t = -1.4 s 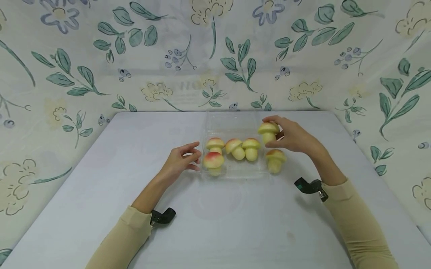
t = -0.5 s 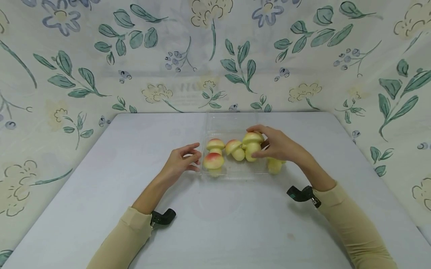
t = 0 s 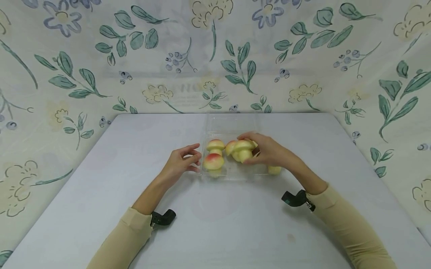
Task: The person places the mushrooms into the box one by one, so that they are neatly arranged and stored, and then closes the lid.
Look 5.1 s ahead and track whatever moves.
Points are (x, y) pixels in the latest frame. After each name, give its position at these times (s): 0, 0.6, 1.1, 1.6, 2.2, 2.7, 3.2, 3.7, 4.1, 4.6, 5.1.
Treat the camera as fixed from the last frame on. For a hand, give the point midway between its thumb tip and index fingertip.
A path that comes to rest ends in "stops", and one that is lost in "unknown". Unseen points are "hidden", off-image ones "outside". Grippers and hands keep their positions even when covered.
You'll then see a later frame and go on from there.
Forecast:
yellow toy mushroom with pink cap: (243, 150) (235, 158) (233, 158) (233, 159) (233, 161) stops
right hand: (230, 151) (221, 158) (219, 158) (219, 157) (222, 159) (222, 160) (224, 161) (225, 160) (228, 156) (243, 147) (252, 145)

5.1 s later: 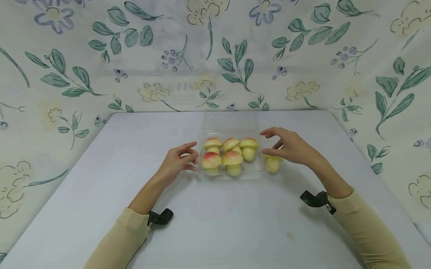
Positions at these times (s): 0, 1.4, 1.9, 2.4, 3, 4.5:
right hand: (250, 143) (256, 141) (256, 141) (258, 141) (260, 147) (256, 156)

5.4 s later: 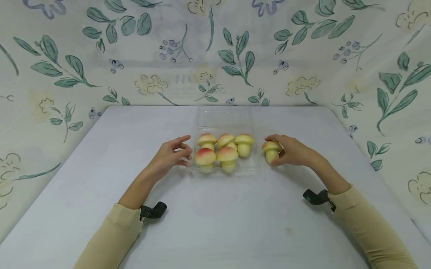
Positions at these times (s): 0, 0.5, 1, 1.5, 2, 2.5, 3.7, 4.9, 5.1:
yellow toy mushroom with pink cap: (271, 152) (272, 151) (273, 146) (271, 142) (263, 141) (255, 145) (247, 153) (247, 161) (245, 159)
right hand: (257, 152) (257, 151) (259, 147) (257, 143) (248, 142) (242, 146) (235, 152) (237, 153) (239, 148)

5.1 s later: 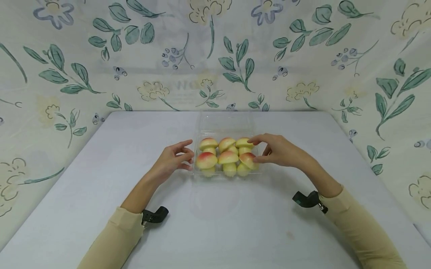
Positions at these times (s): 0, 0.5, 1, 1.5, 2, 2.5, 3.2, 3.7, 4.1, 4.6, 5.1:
clear plastic box with hinged lid: (228, 156) (228, 156) (228, 156) (228, 156) (228, 156) (228, 154) (227, 149) (228, 144) stops
right hand: (240, 152) (243, 132) (245, 127) (244, 125) (244, 124) (245, 120) (245, 116) (246, 118) (248, 119) (252, 127) (250, 133)

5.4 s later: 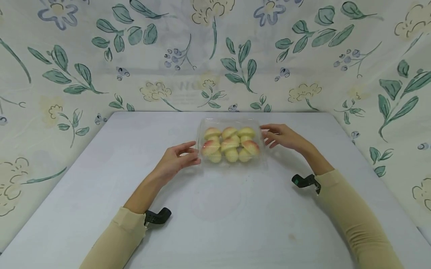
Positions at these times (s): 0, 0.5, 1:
right hand: (250, 132) (253, 142) (251, 143)

